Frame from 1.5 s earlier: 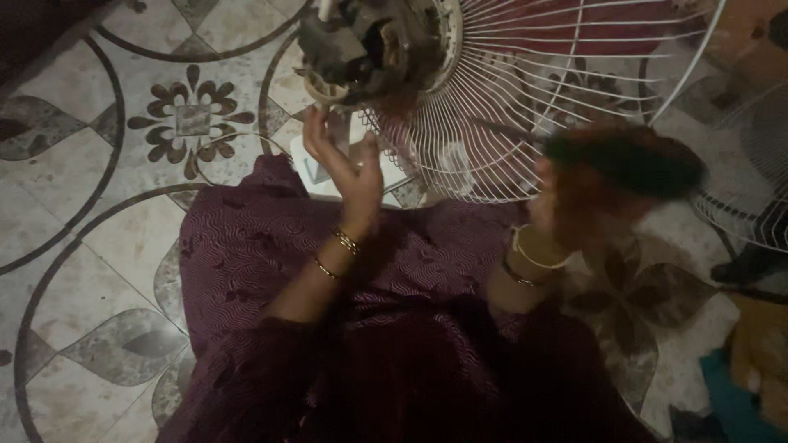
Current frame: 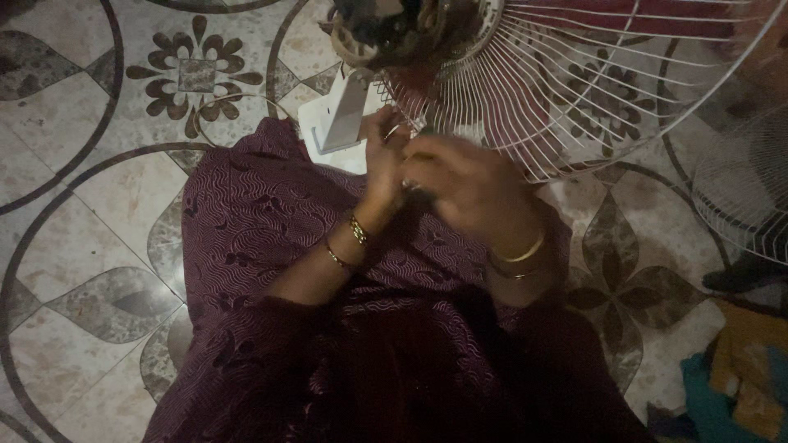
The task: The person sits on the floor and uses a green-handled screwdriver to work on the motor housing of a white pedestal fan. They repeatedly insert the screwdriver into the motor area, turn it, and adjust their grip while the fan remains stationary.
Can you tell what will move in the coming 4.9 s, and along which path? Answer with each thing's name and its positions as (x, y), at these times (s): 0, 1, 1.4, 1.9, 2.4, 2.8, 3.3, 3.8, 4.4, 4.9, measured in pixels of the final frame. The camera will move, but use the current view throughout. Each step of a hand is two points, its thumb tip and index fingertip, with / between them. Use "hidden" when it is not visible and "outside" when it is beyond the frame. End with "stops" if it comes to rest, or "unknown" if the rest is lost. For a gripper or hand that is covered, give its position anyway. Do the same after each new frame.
green-handled screwdriver: (416, 172) (394, 151) (397, 152) (526, 111) (482, 104) (454, 129) (412, 142) (413, 136) (405, 127) (410, 132)
left hand: (411, 138)/(394, 104) (402, 137)/(389, 106) (400, 137)/(385, 104) (393, 125)/(378, 104) (360, 101)/(382, 95) (380, 99)/(400, 101) (395, 114)/(415, 111) (393, 121)/(423, 114) (392, 119)/(425, 100) (394, 123)/(421, 109)
right hand: (419, 160)/(408, 164) (385, 188)/(373, 183) (394, 182)/(379, 173) (520, 125)/(561, 98) (478, 122)/(524, 102) (454, 144)/(463, 133) (428, 179)/(396, 179) (408, 194)/(408, 160) (405, 186)/(397, 153) (397, 198)/(397, 153)

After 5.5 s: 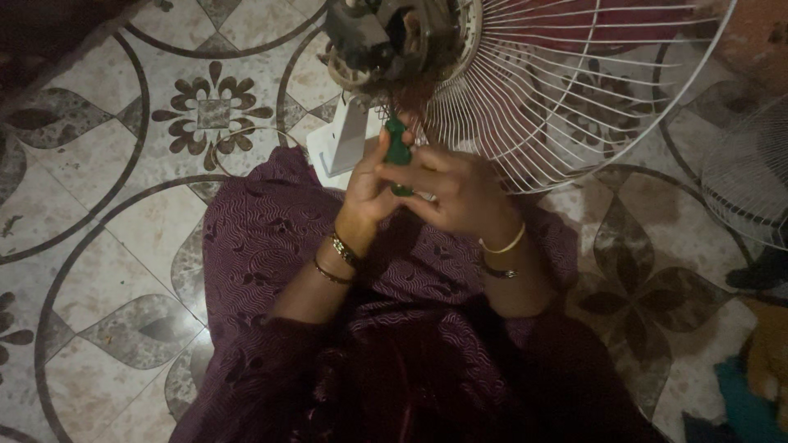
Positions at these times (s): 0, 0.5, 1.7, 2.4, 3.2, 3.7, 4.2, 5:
green-handled screwdriver: (396, 140) (400, 136) (419, 168) (429, 129) (419, 123) (421, 123) (413, 122) (414, 122)
left hand: (380, 133)/(404, 118) (384, 135)/(406, 110) (417, 153)/(441, 130) (412, 141)/(433, 111) (413, 141)/(406, 100) (441, 171)/(425, 138) (429, 160)/(420, 129) (423, 162)/(413, 139)
right hand: (400, 199)/(385, 172) (392, 192)/(395, 160) (426, 241)/(424, 214) (426, 180)/(432, 148) (420, 172)/(431, 133) (415, 185)/(446, 148) (413, 175)/(436, 156) (423, 172)/(427, 143)

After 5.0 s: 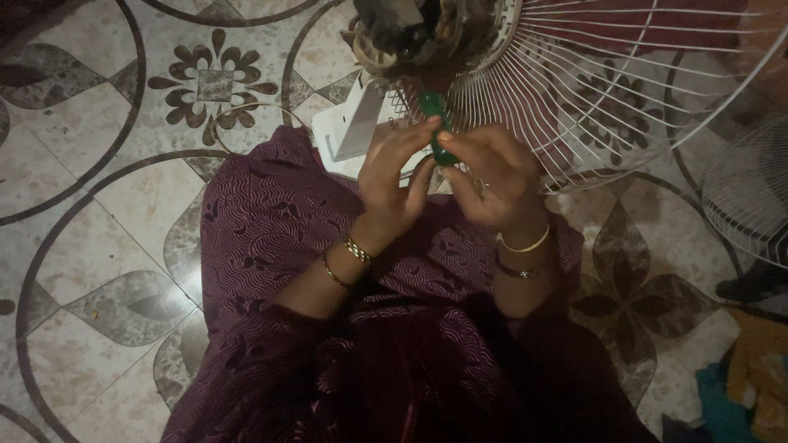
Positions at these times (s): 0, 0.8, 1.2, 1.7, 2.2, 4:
green-handled screwdriver: (435, 114) (437, 115) (433, 121) (424, 114) (432, 129) (424, 131)
left hand: (440, 157)/(433, 133) (438, 165)/(431, 145) (430, 172)/(429, 147) (434, 161)/(433, 141) (431, 179)/(440, 161) (428, 150)/(440, 109)
right hand: (441, 167)/(447, 138) (442, 171)/(447, 147) (424, 186)/(454, 150) (424, 178)/(438, 154) (449, 178)/(454, 154) unknown

